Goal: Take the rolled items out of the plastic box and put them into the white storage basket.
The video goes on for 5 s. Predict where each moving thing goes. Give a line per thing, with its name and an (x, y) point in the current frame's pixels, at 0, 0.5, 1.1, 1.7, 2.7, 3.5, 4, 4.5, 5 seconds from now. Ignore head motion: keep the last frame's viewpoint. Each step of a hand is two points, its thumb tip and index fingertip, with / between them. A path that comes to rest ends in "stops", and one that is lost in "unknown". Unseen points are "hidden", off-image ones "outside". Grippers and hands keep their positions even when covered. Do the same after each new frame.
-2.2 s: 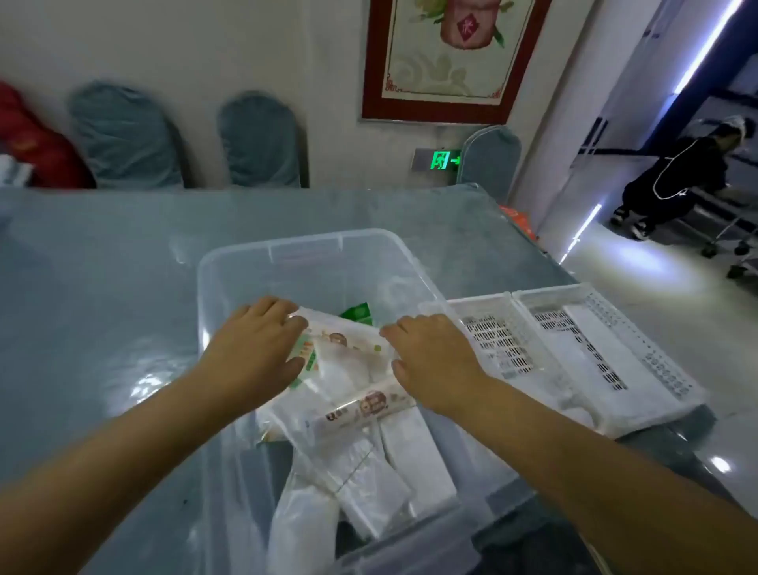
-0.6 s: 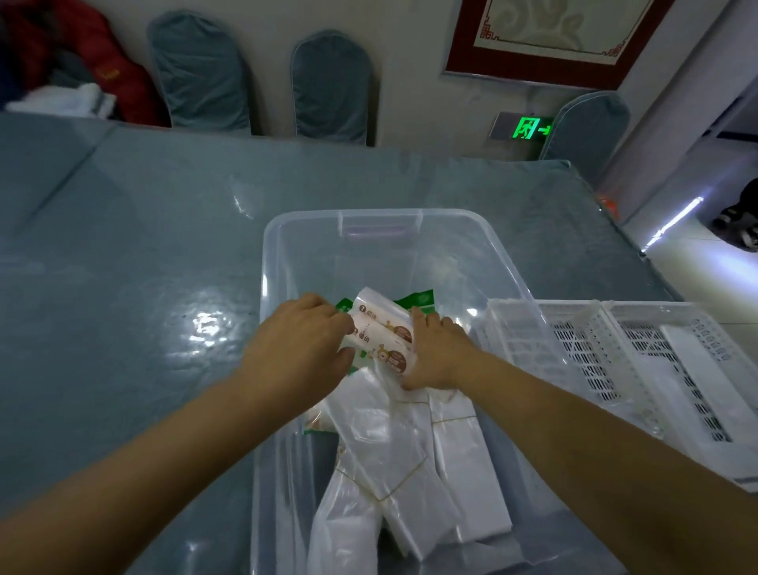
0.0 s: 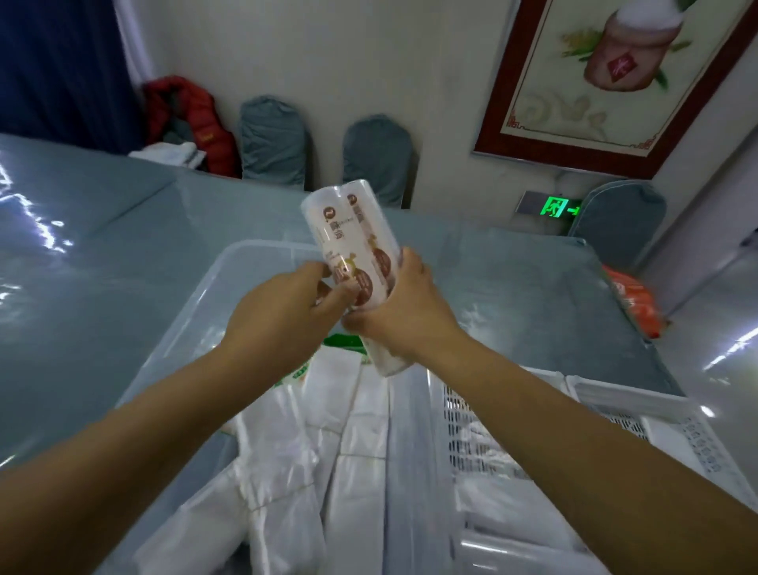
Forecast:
pair of printed-label bag rolls: (358, 263) (521, 338) (507, 397) (510, 390) (547, 399) (547, 399) (547, 399) (547, 399) hidden
plain white plastic roll: (527, 557) (527, 557) (527, 557) (527, 557) (518, 532) (556, 405) (508, 430) (496, 431) (516, 441)
loose roll of clear bags: (521, 507) (521, 507) (521, 507) (521, 507) (521, 507) (526, 499) (507, 506) (507, 516) (532, 393)
left hand: (354, 279)/(343, 276) (431, 344)/(425, 328) (507, 370)/(489, 351) (504, 392)/(489, 371) (494, 456)/(484, 433) (526, 508)/(524, 487) (517, 513)/(522, 484) (514, 525)/(520, 500) (522, 387)/(531, 376)
right hand: (338, 319)/(383, 261) (502, 390)/(538, 325) (523, 442)/(506, 372) (514, 425)/(508, 372) (557, 559)/(539, 526) (580, 433)/(579, 409) (535, 452)/(527, 420) (522, 459)/(520, 424) (602, 397)/(589, 381)

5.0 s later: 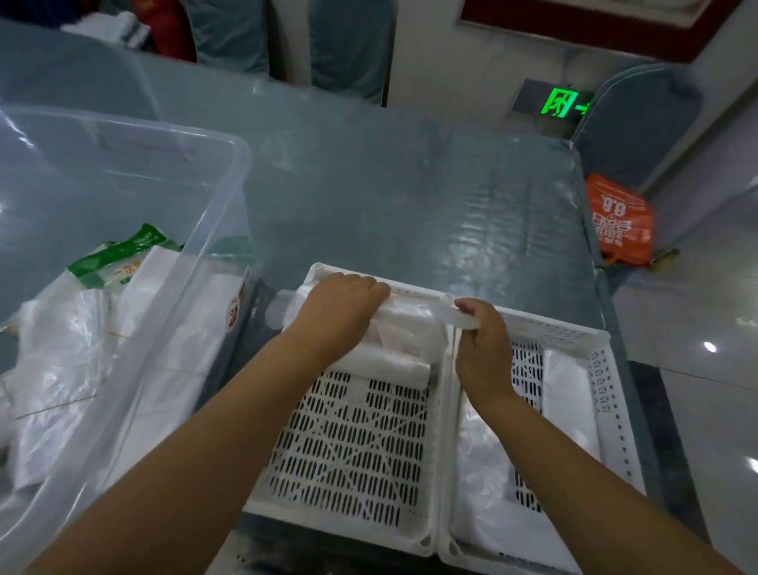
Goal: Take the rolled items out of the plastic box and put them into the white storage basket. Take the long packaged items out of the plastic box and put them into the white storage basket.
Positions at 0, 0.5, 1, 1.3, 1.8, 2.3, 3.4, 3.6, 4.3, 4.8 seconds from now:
loose roll of clear bags: (381, 314) (388, 316) (381, 315) (363, 318) stops
short banded bundle of glossy bags: (62, 385) (62, 385) (62, 385) (62, 385) (62, 385) (42, 385) outside outside outside (340, 231)
short banded bundle of glossy bags: outside outside outside outside outside outside outside outside (9, 117) (384, 251)
left hand: (359, 305)/(379, 294) (382, 331)/(388, 295) (357, 317)/(369, 277) (214, 257)/(225, 233) outside outside outside outside outside (380, 272)/(396, 239)
right hand: (467, 324)/(455, 304) (398, 344)/(408, 313) (380, 323)/(395, 300) (264, 224)/(271, 216) (40, 279)/(57, 266) (43, 315)/(51, 305) outside outside (12, 112)/(35, 112) (413, 237)/(403, 215)

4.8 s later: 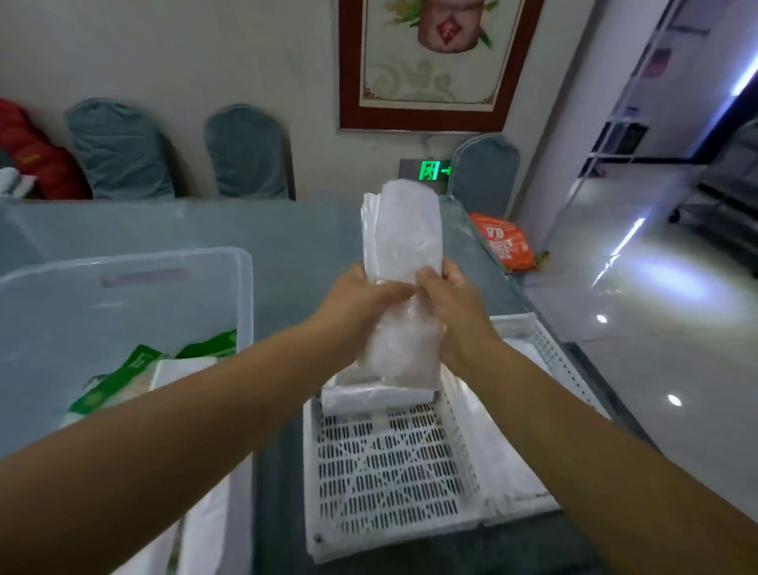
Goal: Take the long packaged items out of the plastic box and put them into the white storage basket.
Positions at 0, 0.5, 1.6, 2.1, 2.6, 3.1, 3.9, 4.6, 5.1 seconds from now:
short banded bundle of glossy bags: (377, 279) (569, 344) (588, 380) (501, 426) (506, 426) (502, 428) (506, 426) (540, 468) hidden
short banded bundle of glossy bags: (406, 282) (576, 342) (592, 377) (500, 426) (505, 426) (502, 428) (502, 427) (540, 468) hidden
loose folded stack of clear bags: (497, 445) (497, 445) (502, 396) (456, 350) (464, 347) (469, 350) (483, 366) (515, 401) (508, 417)
left hand: (413, 292)/(410, 273) (527, 361)/(510, 357) (510, 406)/(488, 382) (463, 361)/(457, 348) (471, 360)/(458, 346) (471, 360)/(464, 346) (483, 382)/(477, 365) (529, 410)/(491, 382) (528, 451)/(499, 402)
right hand: (418, 270)/(409, 259) (577, 335)/(578, 324) (591, 368)/(600, 352) (497, 413)/(504, 402) (516, 412)/(521, 402) (509, 411)/(519, 418) (514, 407)/(504, 400) (518, 405)/(516, 384) (513, 408)/(513, 390)

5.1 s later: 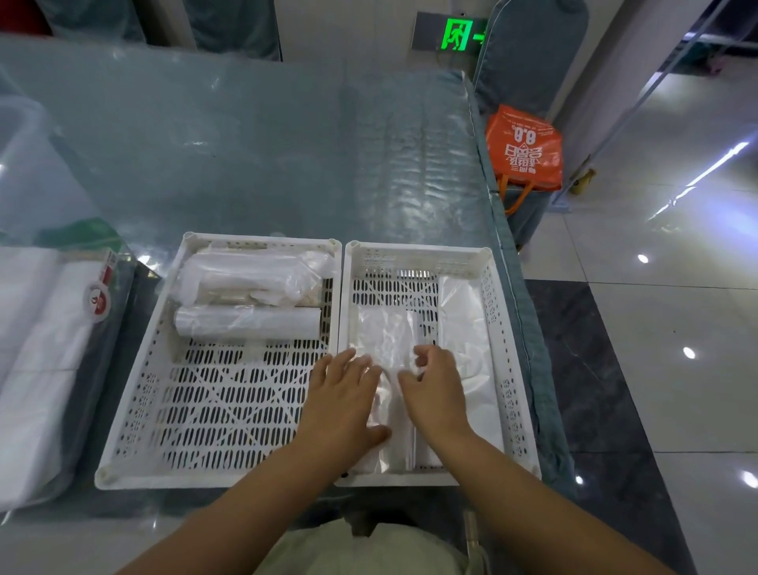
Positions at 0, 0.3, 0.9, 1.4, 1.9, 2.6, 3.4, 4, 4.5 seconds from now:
long banded bundle of white bags: (21, 308) (21, 308) (21, 308) (21, 308) outside outside outside outside outside
long banded bundle of white bags: (45, 377) (45, 377) (45, 377) (45, 377) (45, 377) (45, 377) (40, 374) outside outside
left hand: (396, 422)/(384, 358) (393, 422)/(381, 358) (92, 269)/(74, 204) outside outside outside outside outside outside
right hand: (402, 367)/(414, 345) (404, 377)/(401, 374) (193, 228)/(176, 228) outside outside outside outside outside outside

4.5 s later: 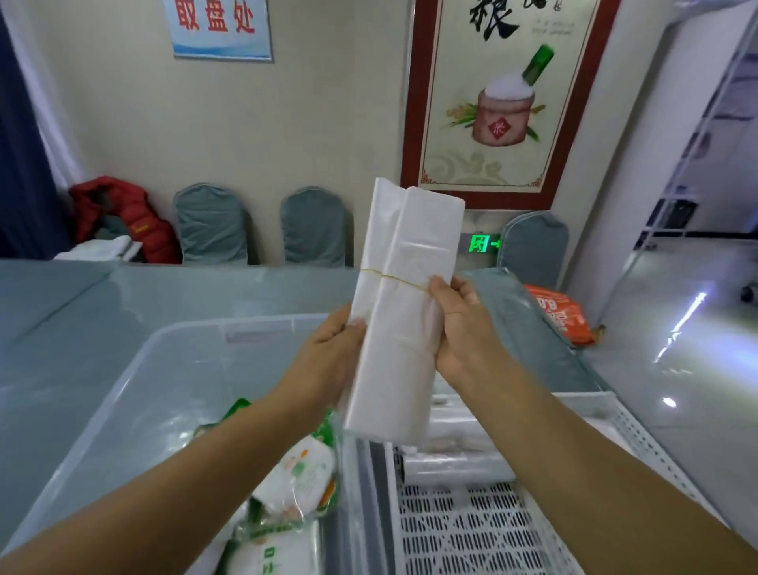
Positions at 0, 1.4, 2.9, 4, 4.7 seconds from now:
long banded bundle of white bags: (374, 279) (720, 448) (652, 480) (636, 476) (628, 442)
long banded bundle of white bags: (406, 308) (737, 454) (644, 484) (646, 478) (680, 478)
loose long folded white bags: hidden (661, 496) (616, 441) (609, 450) (647, 467)
left hand: (367, 320)/(383, 306) (657, 488)/(633, 486) (601, 431)/(601, 417) (594, 439)/(599, 421) (637, 454)/(638, 435)
right hand: (425, 278)/(431, 277) (730, 444)/(735, 414) (634, 524)/(613, 478) (626, 493)/(622, 484) (673, 456)/(658, 452)

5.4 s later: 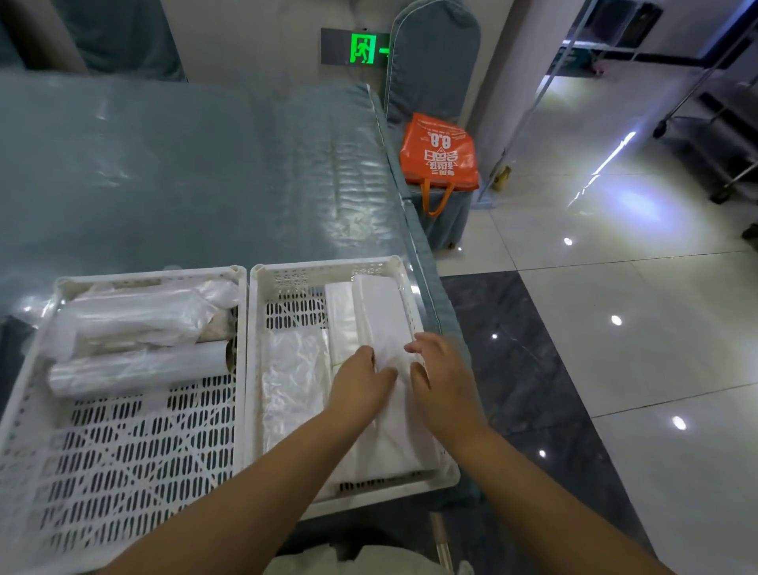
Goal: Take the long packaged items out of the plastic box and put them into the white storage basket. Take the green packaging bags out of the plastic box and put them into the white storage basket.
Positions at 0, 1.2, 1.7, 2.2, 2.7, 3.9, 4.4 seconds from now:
loose long folded white bags: (388, 370) (387, 357) (373, 316) (373, 316) hidden hidden hidden
left hand: (392, 363)/(383, 366) (359, 364)/(368, 353) (183, 340)/(196, 322) outside outside outside outside
right hand: (414, 361)/(405, 347) (361, 385)/(367, 337) (273, 334)/(266, 310) outside outside outside outside

